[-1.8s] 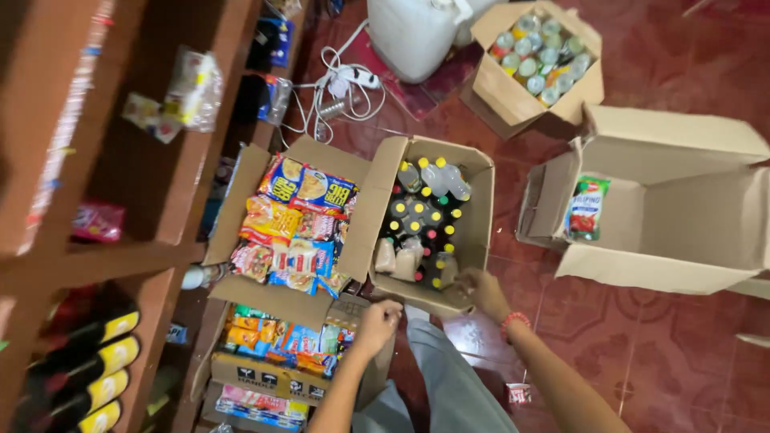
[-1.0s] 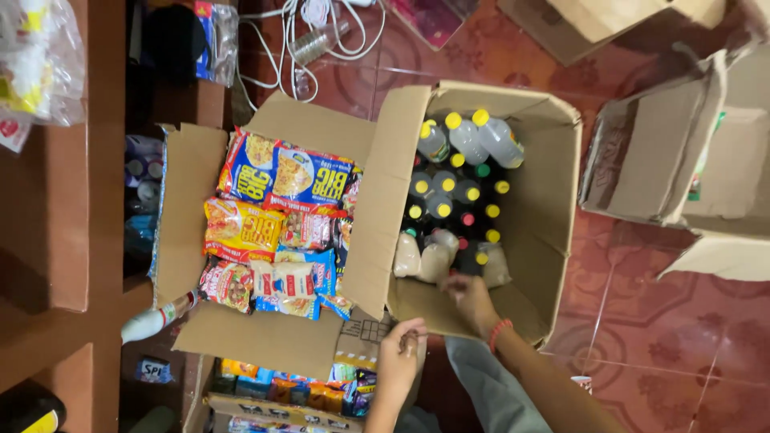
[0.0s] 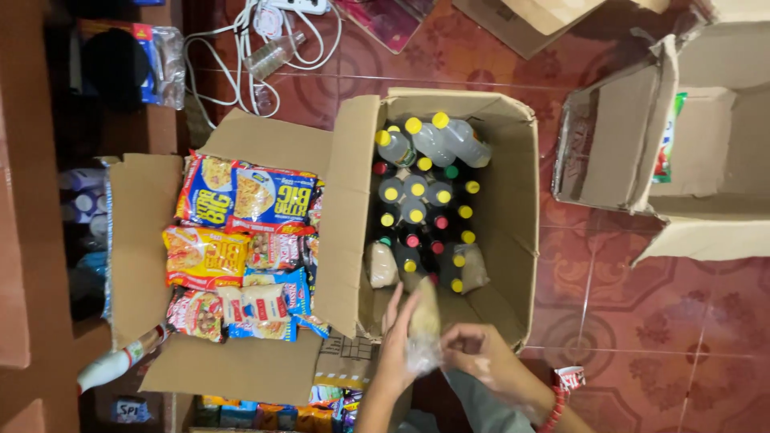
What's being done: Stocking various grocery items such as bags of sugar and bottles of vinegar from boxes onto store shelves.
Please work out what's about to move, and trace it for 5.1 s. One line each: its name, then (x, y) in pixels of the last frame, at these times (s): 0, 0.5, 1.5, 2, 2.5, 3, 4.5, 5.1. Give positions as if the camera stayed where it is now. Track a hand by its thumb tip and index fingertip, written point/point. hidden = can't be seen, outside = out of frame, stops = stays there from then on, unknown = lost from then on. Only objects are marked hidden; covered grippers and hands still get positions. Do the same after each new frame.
bag of brown sugar: (423, 320) (405, 368) (397, 364) outside outside hidden hidden hidden
bag of brown sugar: (472, 267) (472, 254) (466, 279) (463, 296) outside hidden hidden hidden
left hand: (426, 343)/(417, 292) (374, 320)/(397, 314) (372, 326)/(405, 328) outside/(402, 407) outside unknown
right hand: (443, 352)/(442, 351) (464, 264)/(463, 251) (466, 281)/(462, 274) (475, 316)/(470, 309) outside unknown

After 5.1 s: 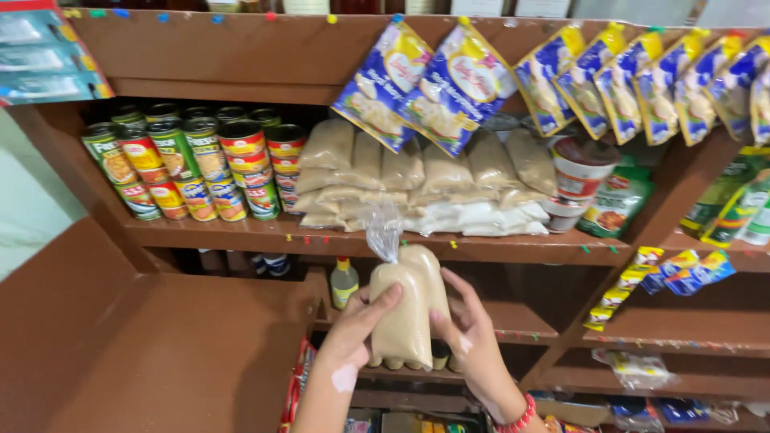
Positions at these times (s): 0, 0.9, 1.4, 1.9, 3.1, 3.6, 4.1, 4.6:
bag of brown sugar: (399, 315) (301, 262) (330, 310) (402, 297) (419, 182) (411, 156) (394, 161) (393, 160)
bag of brown sugar: (425, 277) (411, 165) (425, 167) (425, 167) hidden hidden hidden hidden
left hand: (392, 290)/(403, 291) (290, 232)/(312, 232) (343, 279)/(352, 277) (391, 264)/(392, 270) (372, 179)/(368, 155) (371, 161)/(375, 138) (383, 168)/(370, 134) (380, 163)/(369, 132)
right hand: (430, 312)/(439, 273) (366, 158)/(380, 156) (363, 266)/(342, 244) (404, 326)/(398, 312) (424, 194)/(419, 184) (418, 151)/(414, 157) (397, 151)/(397, 140) (395, 148)/(397, 135)

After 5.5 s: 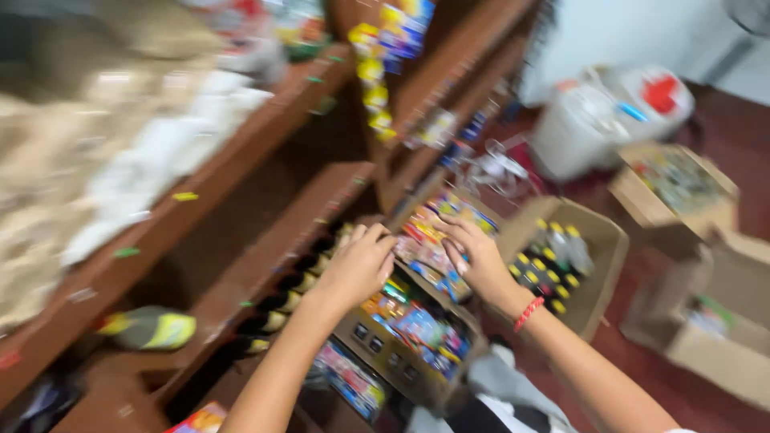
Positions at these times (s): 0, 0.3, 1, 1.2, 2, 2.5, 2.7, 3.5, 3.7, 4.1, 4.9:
bag of brown sugar: hidden (510, 312) (510, 312) (523, 307) (539, 280) (499, 320) (501, 305) (520, 275) (521, 260) (485, 279) (257, 328)
bag of brown sugar: hidden (500, 289) (500, 289) (500, 289) (500, 289) (508, 284) (512, 284) (574, 271) (586, 258) (553, 252) (344, 231)
left hand: (391, 261)/(395, 244) (494, 251)/(497, 242) (519, 274)/(524, 271) (514, 280)/(519, 274) (548, 267)/(542, 251) (497, 277)/(504, 282) (500, 265)/(503, 269) (555, 243)/(542, 231) (569, 238)/(545, 224) (556, 311)/(514, 273) (183, 398)/(194, 345)
right hand: (445, 245)/(438, 229) (590, 240)/(589, 233) (543, 298)/(540, 295) (534, 301)/(531, 293) (557, 250)/(554, 254) (519, 272)/(524, 270) (513, 273)/(519, 272) (619, 231)/(592, 228) (637, 229)/(612, 211) (633, 273)/(561, 222) (319, 238)/(309, 254)

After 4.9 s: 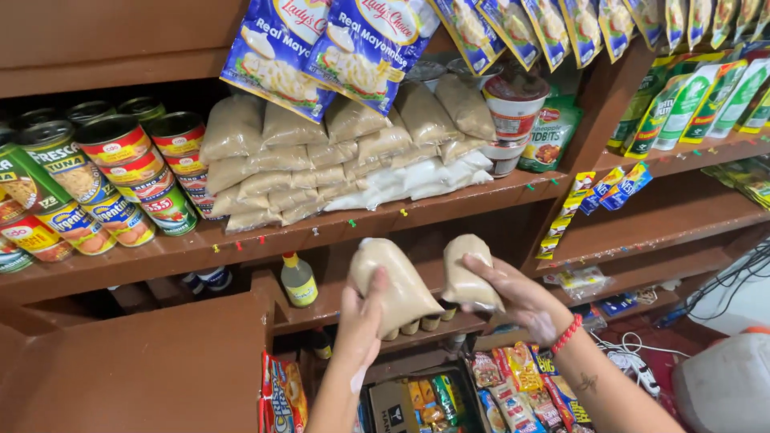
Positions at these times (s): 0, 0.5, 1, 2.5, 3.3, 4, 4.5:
bag of brown sugar: (391, 286) (385, 289) (392, 282) (464, 102) (456, 108) (463, 100) (463, 100)
bag of brown sugar: (469, 272) (428, 126) (422, 114) hidden hidden (418, 105) (418, 105)
left hand: (382, 275)/(384, 261) (368, 268)/(369, 258) (379, 264)/(377, 253) (420, 128)/(421, 87) (437, 140)/(427, 99) (424, 169)/(434, 128) (463, 207)/(478, 165)
right hand: (475, 255)/(454, 264) (435, 149)/(445, 113) (411, 117)/(414, 97) (489, 99)/(499, 78) (455, 115)/(458, 110) (437, 158)/(454, 115) (485, 201)/(501, 153)

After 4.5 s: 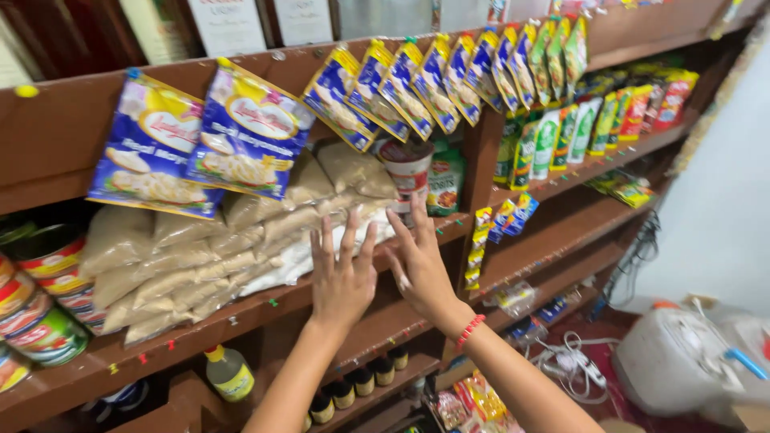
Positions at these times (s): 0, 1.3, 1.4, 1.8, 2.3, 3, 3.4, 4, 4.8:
left hand: (370, 261)/(372, 223) outside outside outside outside outside outside outside outside
right hand: (386, 253)/(388, 210) outside outside outside outside outside outside outside outside

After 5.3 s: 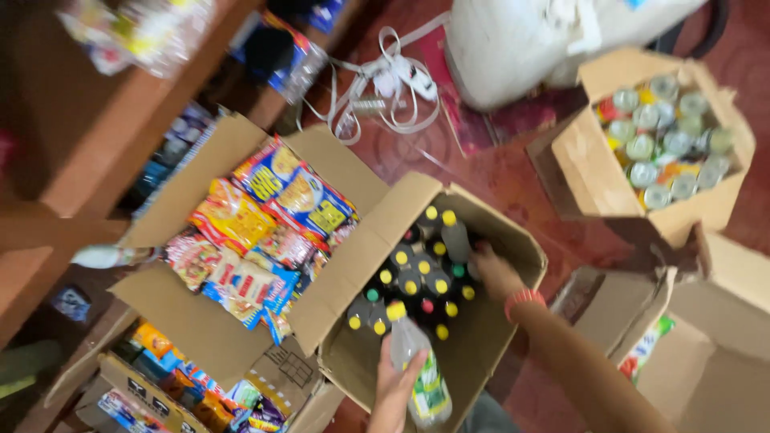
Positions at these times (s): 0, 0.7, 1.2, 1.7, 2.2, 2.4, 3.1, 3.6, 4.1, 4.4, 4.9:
clear vinegar bottle with yellow cap: (417, 367) outside hidden hidden hidden hidden hidden hidden hidden hidden outside
clear vinegar bottle with yellow cap: (480, 256) outside hidden hidden hidden hidden outside outside outside stops
left hand: (425, 353)/(409, 332) outside unknown

